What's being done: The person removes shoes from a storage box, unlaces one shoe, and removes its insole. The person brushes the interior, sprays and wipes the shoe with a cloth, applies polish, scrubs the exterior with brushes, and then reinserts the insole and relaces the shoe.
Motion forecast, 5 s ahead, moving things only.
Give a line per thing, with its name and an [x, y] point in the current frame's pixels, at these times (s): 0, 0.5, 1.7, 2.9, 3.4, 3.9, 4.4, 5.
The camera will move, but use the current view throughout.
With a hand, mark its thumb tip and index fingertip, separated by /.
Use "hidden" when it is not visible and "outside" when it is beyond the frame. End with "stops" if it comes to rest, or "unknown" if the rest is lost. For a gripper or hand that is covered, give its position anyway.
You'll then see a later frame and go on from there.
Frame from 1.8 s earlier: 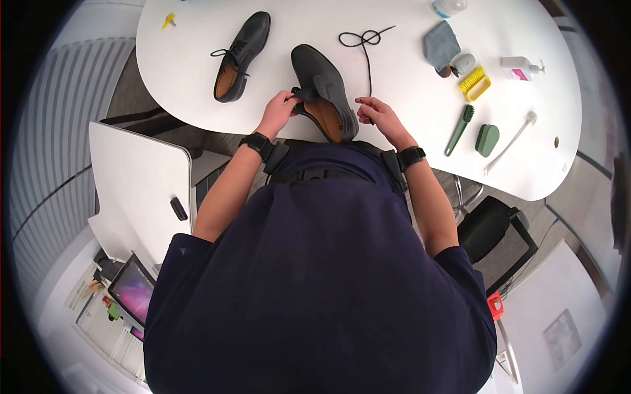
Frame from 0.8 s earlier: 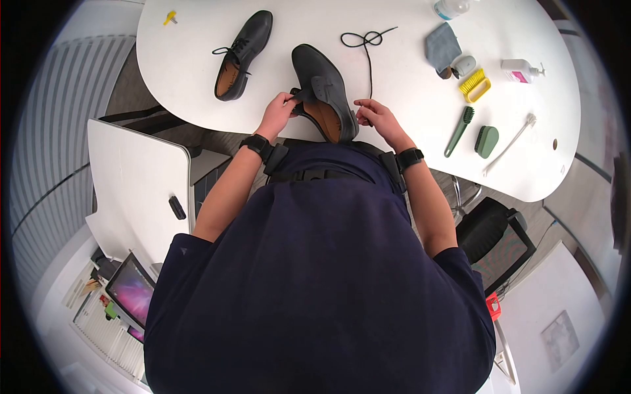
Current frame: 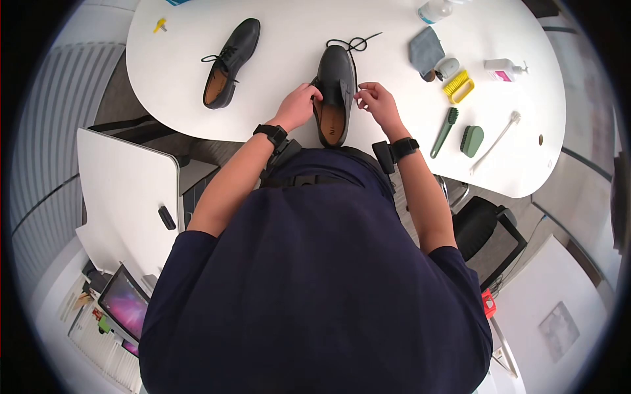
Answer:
black leather shoe: [334, 95] [329, 92] [329, 93] [333, 90] [334, 78] [331, 94] stops
black shoelace: [351, 47] [349, 47] [349, 48] [362, 55] [357, 68] stops
left hand: [309, 102]/[318, 98] [302, 101]/[310, 99] [308, 103]/[314, 99] [309, 102]/[315, 98] [312, 104]/[318, 98] [308, 105]/[315, 97] [306, 106]/[312, 98] [306, 90]/[303, 81]
right hand: [362, 93]/[357, 88] [344, 82]/[343, 79] [338, 85]/[337, 78] [308, 169]/[303, 167] [323, 102]/[316, 100] [319, 82]/[319, 81] [313, 86]/[315, 83] [319, 83]/[320, 75]

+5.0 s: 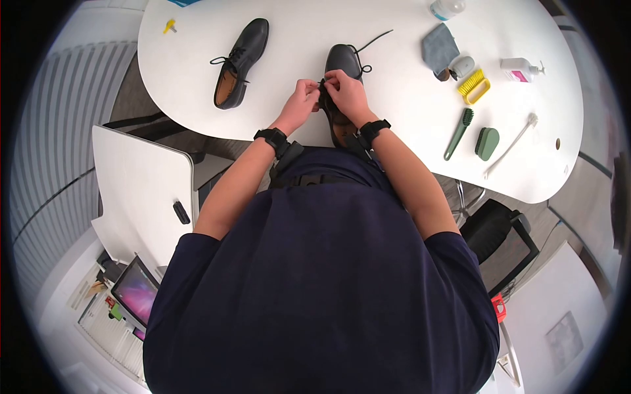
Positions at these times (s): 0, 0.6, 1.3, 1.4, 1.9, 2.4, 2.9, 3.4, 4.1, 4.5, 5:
black leather shoe: [341, 94] [341, 97] [344, 99] [344, 98] [346, 99] [348, 100] [345, 98] [345, 98] [353, 103] [348, 98] [349, 97]
black shoelace: [365, 69] [366, 69] [307, 79] [304, 79] [276, 83] [303, 102] [301, 83] [234, 90] [357, 86] [383, 82] [363, 85]
left hand: [315, 91]/[313, 81] [299, 77]/[300, 78] [185, 72]/[193, 73] [170, 71]/[179, 73] [71, 139]/[74, 146] [117, 83]/[127, 78] [96, 58]/[112, 42] unknown
right hand: [328, 84]/[329, 75] [336, 78]/[334, 78] [340, 98]/[333, 86] [347, 98]/[341, 83] [369, 98]/[371, 84] [371, 98]/[373, 87] [365, 94]/[363, 80] [356, 96]/[360, 90] [380, 76]/[368, 82] [470, 72]/[457, 76] [479, 105]/[469, 109]

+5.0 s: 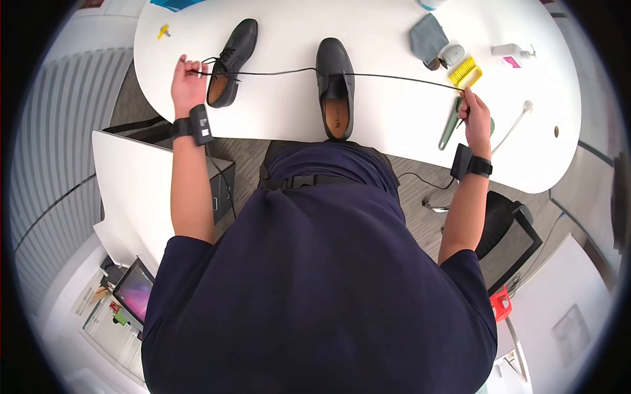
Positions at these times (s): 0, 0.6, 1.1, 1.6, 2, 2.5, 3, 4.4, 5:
black leather shoe: [335, 89] [335, 89] [337, 86] [358, 91] [364, 99] [347, 82] [347, 84] [338, 81] [338, 77]
black shoelace: [347, 74] [330, 74] [332, 73] [360, 75] [371, 82] [345, 65] [352, 71] [338, 70] [317, 69]
left hand: [181, 62]/[186, 58] [165, 74]/[169, 70] [220, 65]/[225, 57] [221, 45]/[227, 36] [204, 42]/[207, 33] [191, 47]/[194, 38] [350, 77]/[346, 61] [204, 75]/[205, 68] [319, 69]/[331, 77]
right hand: [468, 89]/[459, 94] [487, 71]/[480, 80] [453, 62]/[443, 59] [512, 84]/[515, 71] [507, 94]/[506, 74] [433, 85]/[432, 79] [360, 77]/[364, 74] [454, 64]/[450, 55] [336, 99]/[329, 94]

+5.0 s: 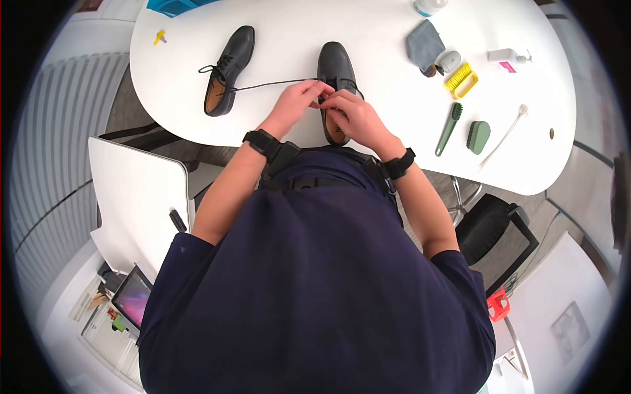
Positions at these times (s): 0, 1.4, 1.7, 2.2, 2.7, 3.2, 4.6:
black shoelace: [315, 80] [320, 78] [321, 78] [323, 80] [324, 81] [320, 79] [346, 101]
left hand: [317, 80]/[329, 87] [309, 82]/[310, 81] [311, 81]/[310, 80] [316, 80]/[314, 78] [320, 81]/[317, 80] [315, 89]/[307, 78] [327, 98]/[324, 74]
right hand: [335, 110]/[327, 105] [331, 91]/[329, 84] [331, 92]/[329, 84] unknown

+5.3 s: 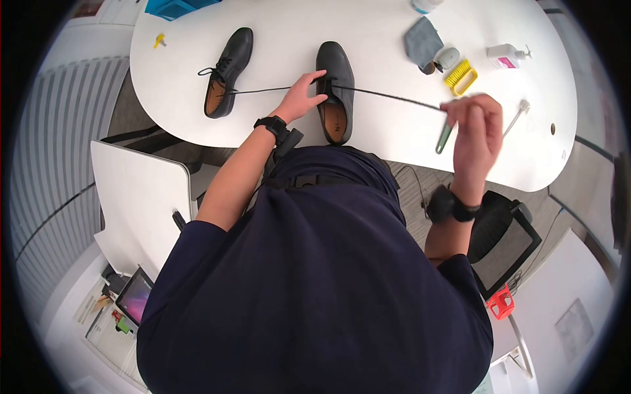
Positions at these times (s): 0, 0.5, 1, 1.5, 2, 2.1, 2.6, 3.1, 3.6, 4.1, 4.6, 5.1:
black shoelace: [347, 89] [337, 87] [335, 84] [335, 83] [339, 84] [340, 83] [327, 86] [326, 85] [322, 83] [325, 80] stops
left hand: [325, 97]/[325, 73] [321, 97]/[327, 90] [329, 93]/[329, 85] [330, 92]/[329, 85] [330, 91]/[328, 88] [326, 92]/[324, 90] [280, 128]/[283, 135] [261, 116]/[253, 134] [272, 57]/[279, 41] [259, 35]/[263, 27] [311, 85]/[310, 81] [322, 102]/[320, 102]
right hand: [468, 105]/[464, 93] [355, 91]/[352, 87] [345, 87]/[344, 84] [341, 87]/[339, 85] [339, 104]/[349, 79] [340, 104]/[355, 78] [335, 107]/[362, 81] [339, 104]/[356, 87] [347, 103]/[356, 88] stops

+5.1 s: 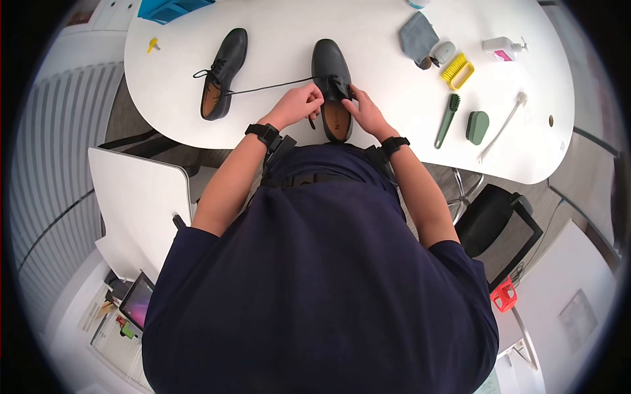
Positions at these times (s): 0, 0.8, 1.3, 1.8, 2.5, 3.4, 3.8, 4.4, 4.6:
left hand: [320, 101]/[318, 101] [318, 88]/[318, 85] [318, 90]/[319, 89] [321, 94]/[318, 89] [316, 93]/[310, 82] [323, 102]/[315, 88] [320, 99]/[314, 95] [321, 96]/[319, 90] [321, 102]/[325, 92]
right hand: [344, 102]/[353, 85] [339, 101]/[348, 79] [340, 102]/[335, 98] [336, 91]/[332, 84] [336, 94]/[339, 91] [412, 88]/[403, 94] [395, 90]/[385, 93] [389, 89]/[380, 85] [362, 89]/[354, 73]

